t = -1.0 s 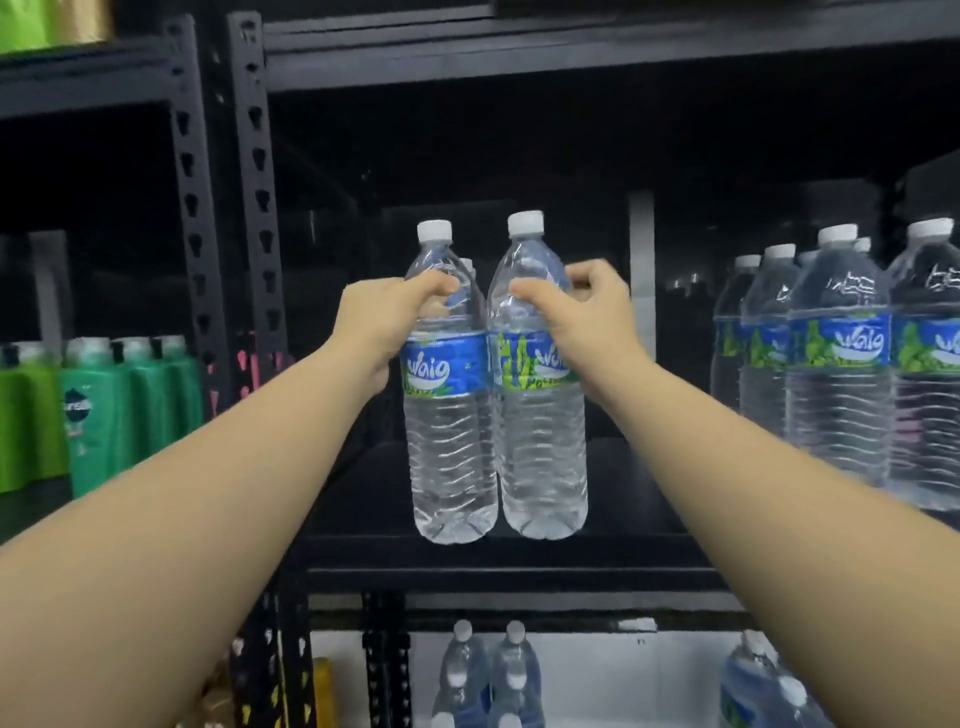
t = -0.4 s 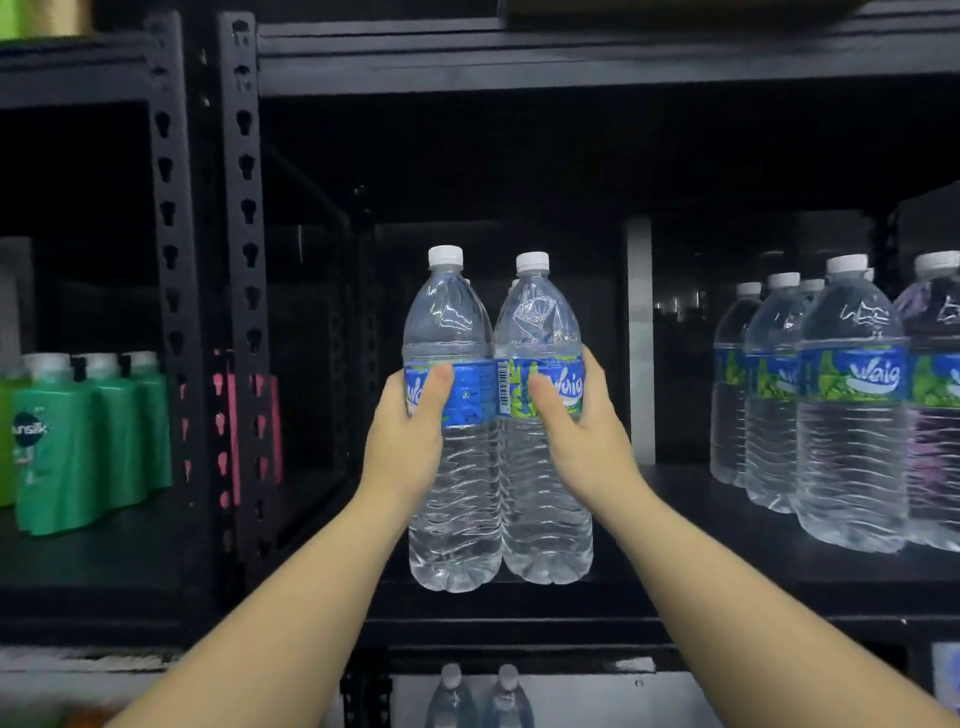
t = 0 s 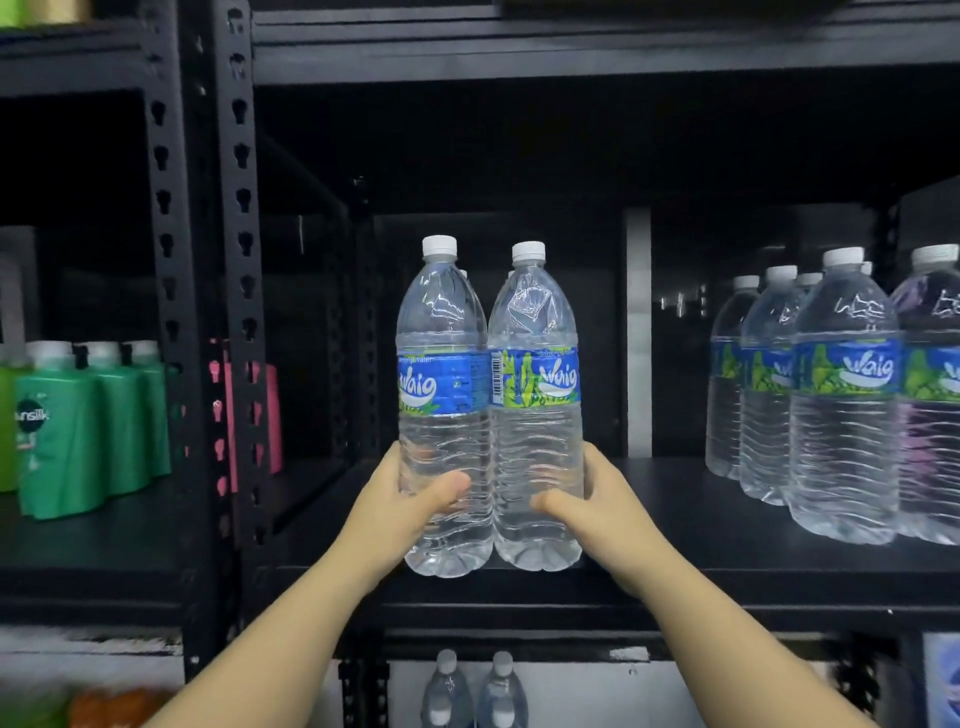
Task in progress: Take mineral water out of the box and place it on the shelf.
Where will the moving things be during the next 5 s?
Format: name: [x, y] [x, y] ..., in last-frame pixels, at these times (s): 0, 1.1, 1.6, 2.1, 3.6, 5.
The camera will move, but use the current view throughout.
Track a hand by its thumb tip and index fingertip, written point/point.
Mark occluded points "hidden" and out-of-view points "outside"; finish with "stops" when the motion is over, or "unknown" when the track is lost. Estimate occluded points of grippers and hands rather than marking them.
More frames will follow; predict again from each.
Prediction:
left hand: [468, 481]/[450, 439] [456, 500]/[426, 462] [455, 491]/[403, 452] [463, 486]/[428, 452] [499, 595]/[447, 533] outside
right hand: [526, 507]/[539, 455] [518, 521]/[549, 458] [513, 508]/[554, 452] [512, 494]/[549, 456] [585, 562]/[606, 526] outside

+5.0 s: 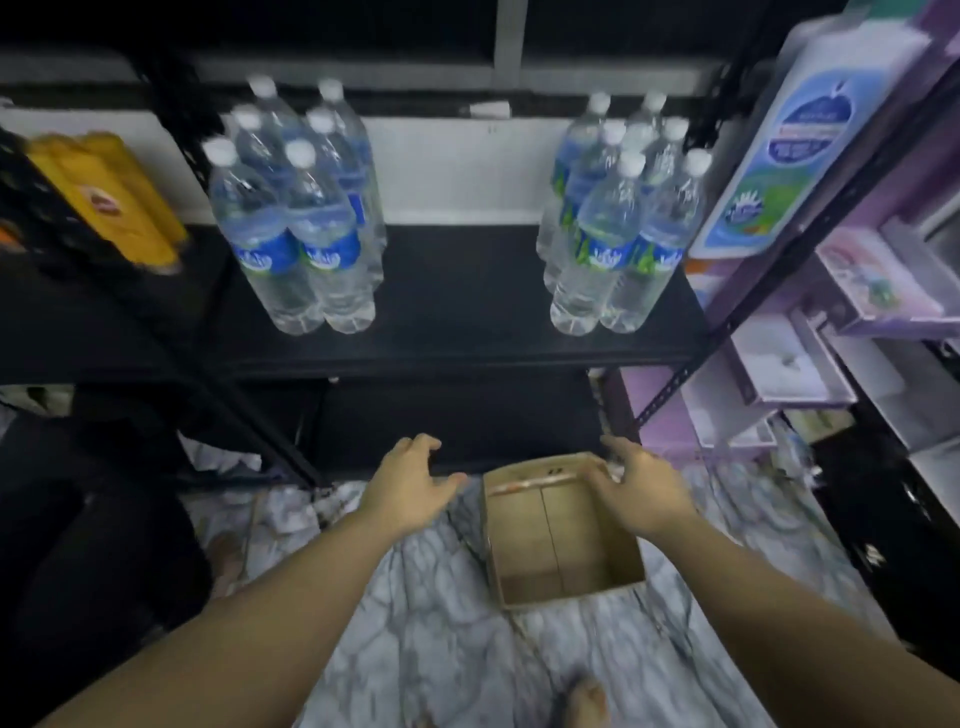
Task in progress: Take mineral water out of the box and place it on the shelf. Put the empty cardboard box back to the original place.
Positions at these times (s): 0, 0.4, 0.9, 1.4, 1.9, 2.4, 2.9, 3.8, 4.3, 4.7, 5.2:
empty brown cardboard box: [559, 530] [559, 530] [560, 521] [563, 521] [570, 528] [635, 557] [824, 572] outside [957, 555] [894, 558] [854, 561]
left hand: [467, 474]/[438, 445] [510, 518]/[481, 498] [509, 540]/[479, 524] [499, 530]/[492, 528] [479, 531]/[476, 523] [504, 526]/[501, 503] [694, 493]/[687, 472] [916, 446]/[917, 440] [877, 468]/[878, 460] [834, 485]/[833, 479] [810, 504]/[815, 493]
right hand: [583, 466]/[603, 440] [617, 505]/[628, 495] [621, 512]/[633, 495] [624, 517]/[626, 506] [669, 535]/[662, 518] [770, 610]/[771, 566] outside outside outside [959, 651]/outside [893, 633]/[911, 651]

